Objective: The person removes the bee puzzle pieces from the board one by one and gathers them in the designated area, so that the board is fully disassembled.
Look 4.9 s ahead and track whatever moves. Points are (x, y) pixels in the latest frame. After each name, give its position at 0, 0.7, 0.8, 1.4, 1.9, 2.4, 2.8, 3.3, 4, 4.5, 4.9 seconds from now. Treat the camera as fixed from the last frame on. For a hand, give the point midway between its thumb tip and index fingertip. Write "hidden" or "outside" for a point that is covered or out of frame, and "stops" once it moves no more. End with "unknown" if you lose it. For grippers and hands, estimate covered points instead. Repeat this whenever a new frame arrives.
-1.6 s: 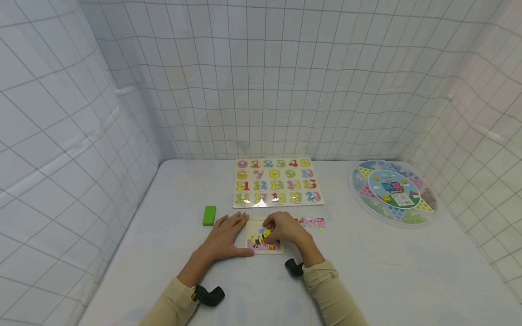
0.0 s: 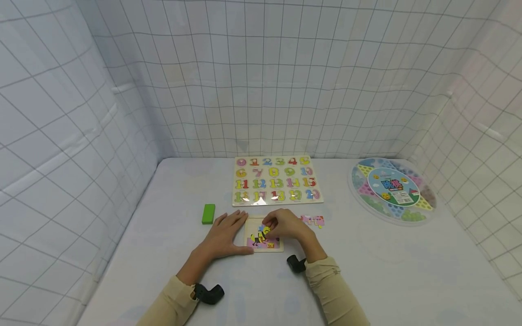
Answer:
bee puzzle piece with blue wing and striped body: (263, 232) (264, 232) (264, 231) (295, 229) (308, 230) stops
right hand: (256, 232) (256, 232) (257, 232) (288, 229) (301, 231) (300, 232) (300, 232) (300, 232) (300, 231) (289, 229) (268, 233)

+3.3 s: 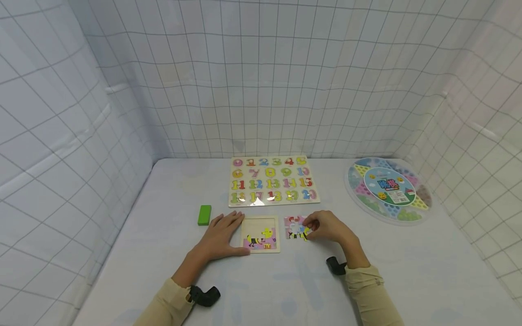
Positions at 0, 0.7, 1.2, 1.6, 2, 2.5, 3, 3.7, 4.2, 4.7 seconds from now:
bee puzzle piece with yellow face: (270, 234) (270, 234) (270, 234) (270, 234) (270, 233) (269, 233) (269, 233) (269, 232) (270, 232) (294, 228)
right hand: (297, 232) (297, 231) (286, 229) (265, 234) (260, 235) (260, 235) (261, 234) (262, 233) (264, 232) (288, 229)

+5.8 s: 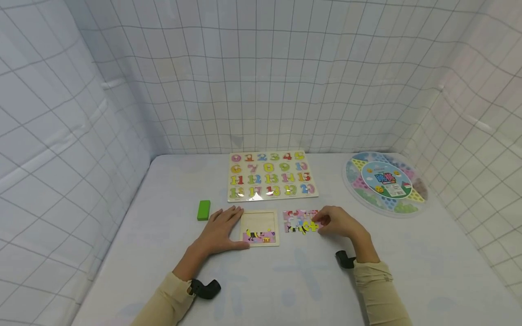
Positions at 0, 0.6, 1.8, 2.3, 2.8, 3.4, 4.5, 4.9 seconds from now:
pink corner puzzle piece with bee tail: (248, 237) (248, 237) (248, 237) (248, 236) (248, 236) (247, 236) (264, 233) (278, 232)
right hand: (307, 226) (304, 224) (240, 235) (240, 237) (239, 238) (239, 236) (256, 233) (271, 233)

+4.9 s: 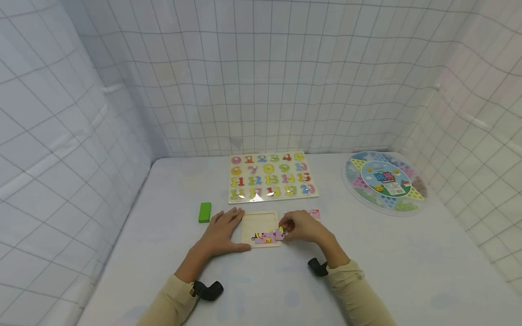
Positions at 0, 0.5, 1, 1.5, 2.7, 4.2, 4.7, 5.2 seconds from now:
pink corner puzzle piece with bee tail: (281, 234) (291, 235) (293, 237) (293, 238) (293, 238) hidden hidden hidden
right hand: (273, 234) (282, 236) (284, 239) (284, 240) (284, 239) (265, 237) (251, 239) (252, 240)

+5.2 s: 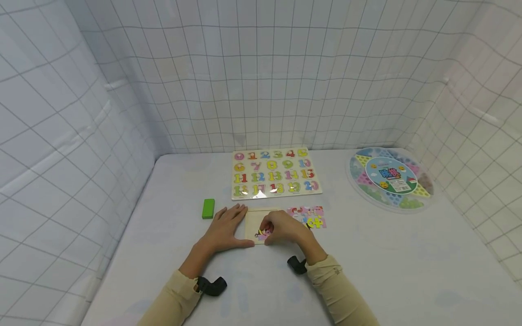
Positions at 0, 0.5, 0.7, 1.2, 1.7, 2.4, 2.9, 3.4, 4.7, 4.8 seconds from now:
pink edge puzzle piece with bee legs: (263, 235) (262, 235) (263, 234) (263, 234) (263, 233) (285, 231) (308, 233) stops
right hand: (255, 237) (255, 237) (256, 236) (256, 236) (256, 235) (277, 231) (299, 234) (301, 236) (293, 234) (289, 234)

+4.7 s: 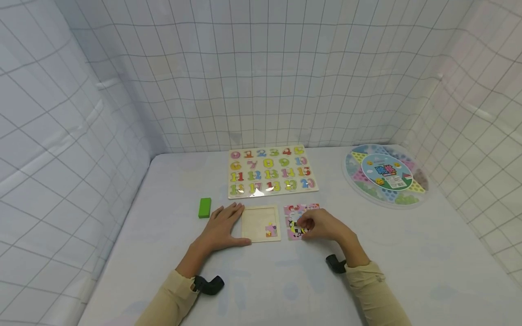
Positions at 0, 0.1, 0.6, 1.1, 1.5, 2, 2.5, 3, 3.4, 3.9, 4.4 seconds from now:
pink corner puzzle piece with honey pot: (272, 232) (272, 232) (272, 232) (272, 232) (271, 231) (286, 230) (319, 230) (318, 232) stops
right hand: (291, 233) (286, 232) (264, 231) (264, 232) (264, 232) (278, 229) (311, 230) (311, 232) (273, 218) (204, 199) (206, 207)

